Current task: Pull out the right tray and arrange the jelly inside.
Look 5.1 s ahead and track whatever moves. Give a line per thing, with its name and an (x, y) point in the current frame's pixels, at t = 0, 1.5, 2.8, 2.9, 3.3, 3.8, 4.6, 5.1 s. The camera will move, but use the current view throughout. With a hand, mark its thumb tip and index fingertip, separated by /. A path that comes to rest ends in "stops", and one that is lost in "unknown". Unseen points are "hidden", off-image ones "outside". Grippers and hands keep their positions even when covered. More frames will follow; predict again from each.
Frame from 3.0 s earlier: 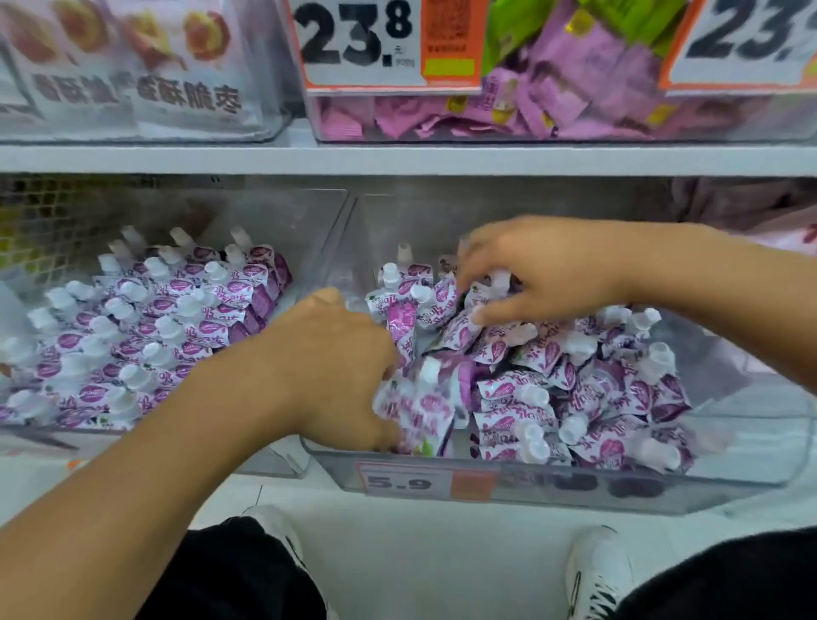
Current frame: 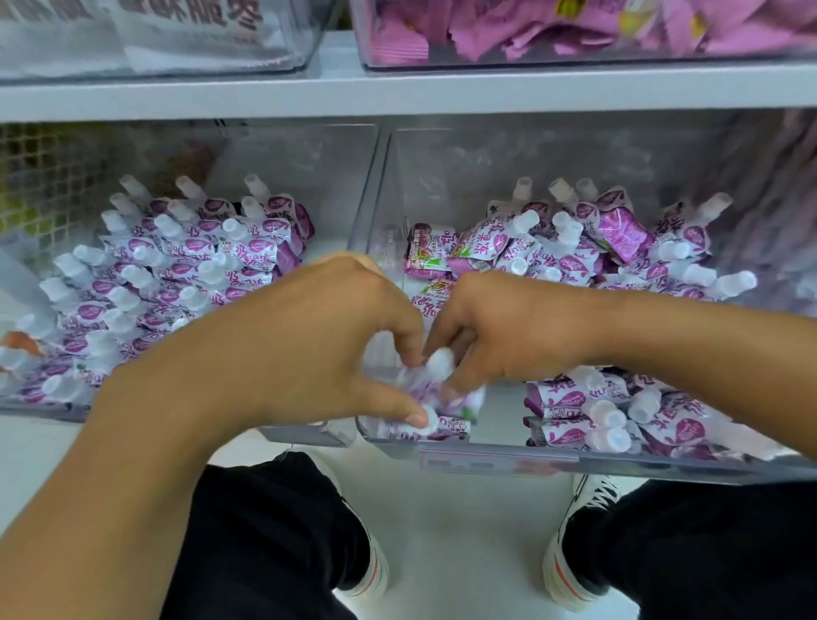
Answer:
purple jelly pouch: (440, 387) (426, 396) stops
purple jelly pouch: (431, 251) (431, 251) (431, 251) (431, 251) (425, 255) (430, 236) (437, 292) (448, 303)
left hand: (458, 438)/(430, 374) (464, 348)/(455, 325) (464, 320)/(444, 282) (463, 321)/(430, 305) (461, 321)/(441, 296) (450, 324)/(435, 298) (462, 269)/(438, 247) (464, 287)/(428, 274)
right hand: (440, 389)/(433, 369) (483, 378)/(447, 350) (471, 328)/(433, 306) (474, 258)/(458, 255) (445, 285)/(452, 270) (433, 266)/(444, 241) (441, 314)/(471, 304) (494, 319)/(452, 269)

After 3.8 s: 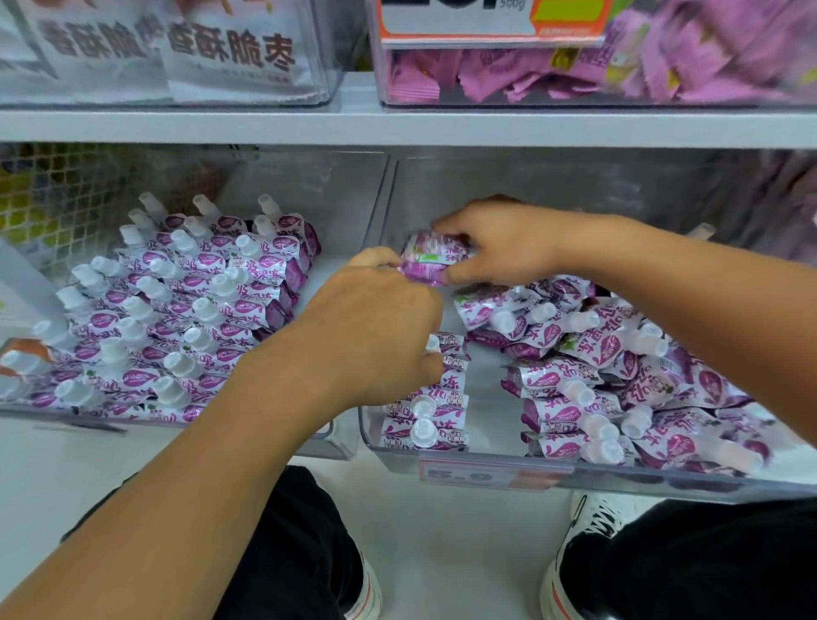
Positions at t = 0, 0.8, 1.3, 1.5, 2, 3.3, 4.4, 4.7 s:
purple jelly pouch: (434, 256) (441, 307) (451, 318) (452, 317) (442, 335) stops
purple jelly pouch: (488, 308) (487, 300) (486, 294) (476, 278) (458, 297) hidden (462, 311) (462, 311)
purple jelly pouch: hidden hidden hidden hidden hidden (509, 313) (461, 277) (461, 284)
left hand: (451, 339)/(438, 314) (464, 287)/(441, 266) (465, 304)/(431, 291) (460, 302)/(436, 285) (463, 272)/(438, 257) (440, 288)/(439, 286) (448, 281)/(415, 280) (457, 272)/(434, 246)
right hand: (435, 284)/(446, 261) (442, 330)/(471, 322) (493, 336)/(453, 288) (460, 282)/(471, 277) (494, 307)/(439, 280) (504, 315)/(527, 313) (445, 263)/(461, 254) (473, 267)/(446, 273)

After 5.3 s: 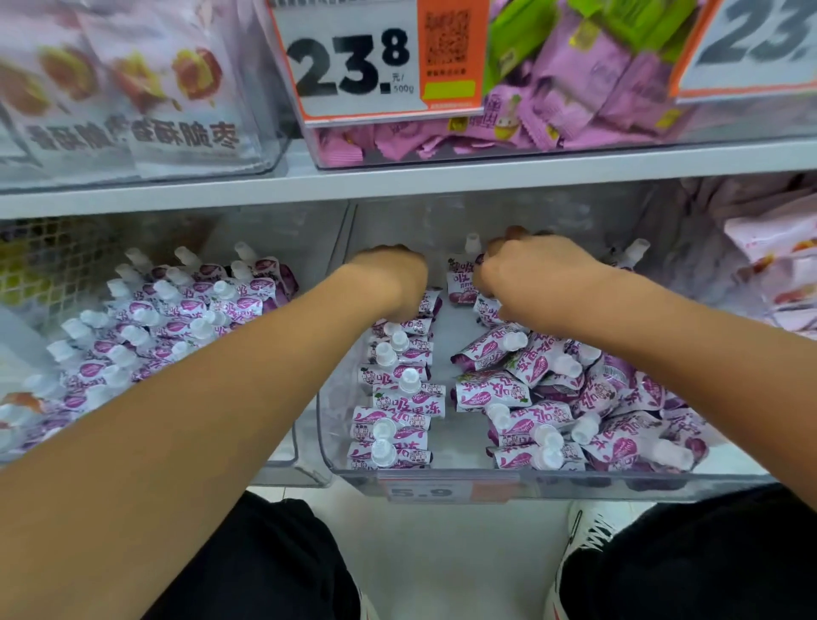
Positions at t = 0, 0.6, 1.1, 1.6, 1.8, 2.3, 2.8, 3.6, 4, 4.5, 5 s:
purple jelly pouch: (410, 398) (410, 398) (410, 398) (410, 398) (410, 398) (410, 398) (410, 398) (410, 398) (410, 398) (379, 394) (378, 394)
purple jelly pouch: (424, 303) (411, 310) (402, 311) stops
purple jelly pouch: (490, 307) (429, 271) (409, 303) (404, 294) (405, 291) (402, 296) (396, 293) stops
purple jelly pouch: (485, 349) (485, 349) (485, 349) (462, 361) (446, 363) (432, 258) (407, 277) stops
left hand: (394, 297)/(392, 301) (386, 299)/(380, 301) (400, 296)/(387, 263) (399, 298)/(381, 285) (397, 288)/(395, 271) (403, 297)/(395, 277) (397, 288)/(395, 260) (367, 266)/(360, 210) (377, 259)/(367, 213) (375, 259)/(370, 220) (377, 256)/(374, 224)
right hand: (516, 289)/(502, 282) (460, 264)/(446, 247) (434, 295)/(422, 286) (470, 371)/(443, 343) (442, 345)/(485, 354) (456, 231)/(456, 243) (422, 262)/(410, 265) (408, 224)/(382, 269) (414, 269)/(395, 336) (419, 280)/(413, 370) (395, 289)/(416, 408)

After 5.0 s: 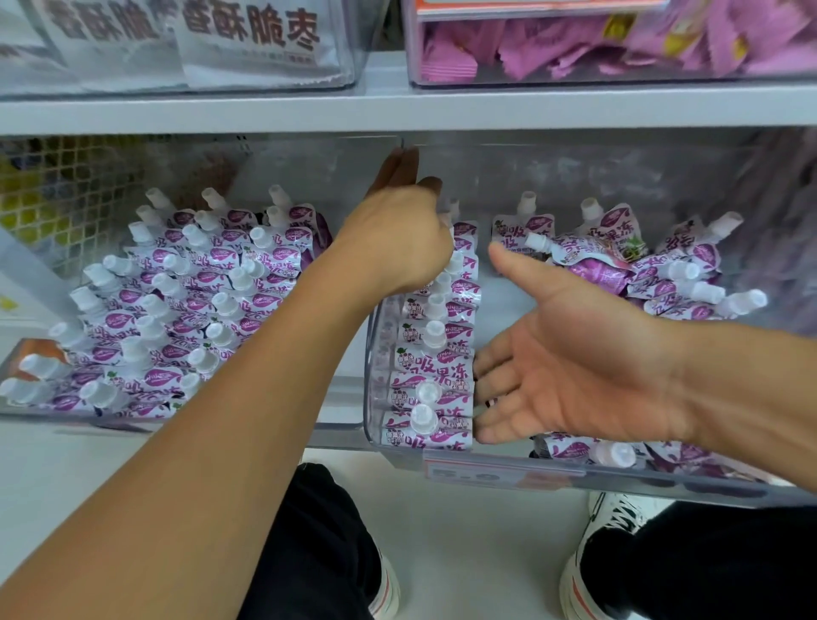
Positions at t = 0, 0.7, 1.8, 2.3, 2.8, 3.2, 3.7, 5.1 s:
purple jelly pouch: hidden (508, 388) (525, 408) (527, 410) (553, 443) (534, 443) stops
purple jelly pouch: (581, 449) (581, 449) (581, 449) (600, 452) (651, 357) (520, 385) (520, 403) (524, 415)
purple jelly pouch: hidden hidden (631, 416) (631, 416) (631, 416) (631, 416) (594, 409) (537, 384)
purple jelly pouch: hidden hidden hidden (571, 343) (571, 343) (571, 343) (571, 343) (522, 313)
left hand: (441, 210)/(435, 173) (497, 349)/(492, 278) (526, 403)/(536, 363) (529, 424)/(488, 388) (557, 439)/(531, 426) (576, 373)/(509, 344) (540, 398)/(518, 383) (562, 412)/(531, 376)
right hand: (479, 248)/(475, 383) (508, 457)/(504, 387) (541, 407)/(537, 402) (656, 492)/(589, 454) (660, 286)/(680, 317) (520, 329)/(536, 352) (574, 433)/(568, 371) (541, 350)/(550, 334)

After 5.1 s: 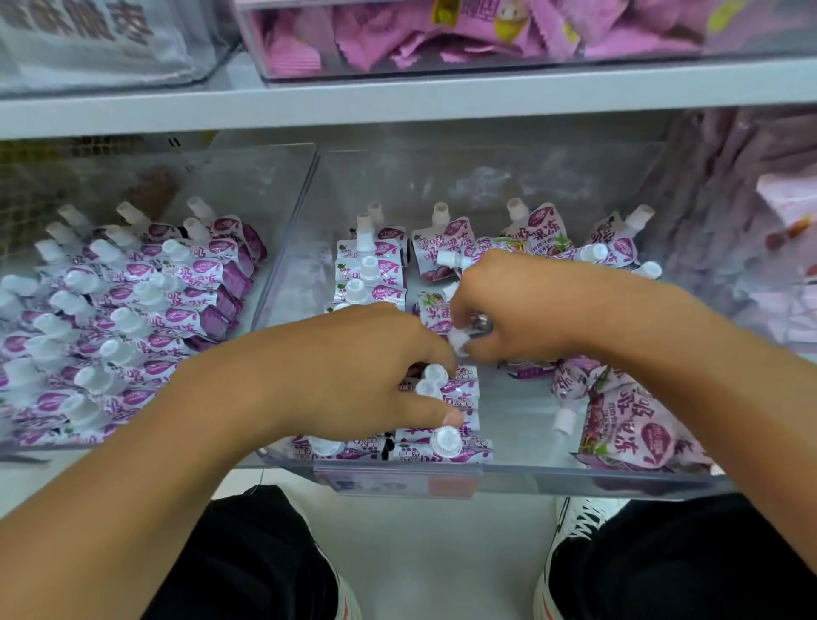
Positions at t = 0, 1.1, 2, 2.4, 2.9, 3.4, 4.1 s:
purple jelly pouch: (440, 314) (444, 327) (440, 345) (438, 347) (449, 346) (449, 345) (441, 345)
purple jelly pouch: hidden hidden (452, 230) (444, 314) (449, 318) (448, 320) (438, 319)
purple jelly pouch: hidden hidden (487, 296) (479, 295) (471, 294) (460, 282) (445, 293)
purple jelly pouch: (443, 245) (443, 245) (443, 245) (443, 245) (443, 245) (443, 245) (447, 263)
left hand: (465, 412)/(446, 378) (455, 379)/(432, 362) (463, 314)/(424, 339) (457, 274)/(431, 278) (464, 306)/(448, 317) (469, 313)/(441, 303) (424, 257)/(429, 271)
right hand: (463, 351)/(472, 334) (456, 314)/(479, 325) (406, 260)/(437, 233) (467, 322)/(444, 324) (496, 309)/(443, 282) (456, 267)/(474, 261) (442, 256)/(459, 248)

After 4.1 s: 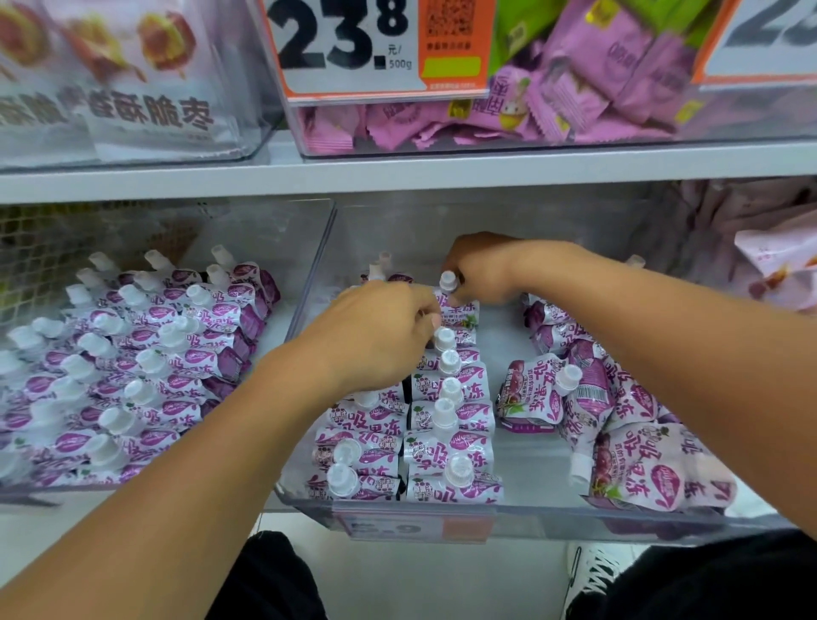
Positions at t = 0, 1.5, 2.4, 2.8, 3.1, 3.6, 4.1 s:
purple jelly pouch: (532, 391) (536, 364) (445, 300) stops
purple jelly pouch: (588, 400) (588, 400) (588, 400) (579, 431) (537, 329) (447, 272) (440, 281)
left hand: (434, 303)/(437, 316) (461, 307)/(449, 316) (417, 298)/(436, 284) (397, 302)/(430, 294) (393, 303)/(432, 285) (382, 258)/(383, 252) (359, 287)/(389, 270)
right hand: (447, 300)/(464, 293) (541, 349)/(547, 349) (473, 300)/(444, 260) (605, 447)/(552, 437) (523, 309)/(535, 308) (458, 260)/(448, 258) (461, 265)/(454, 274)

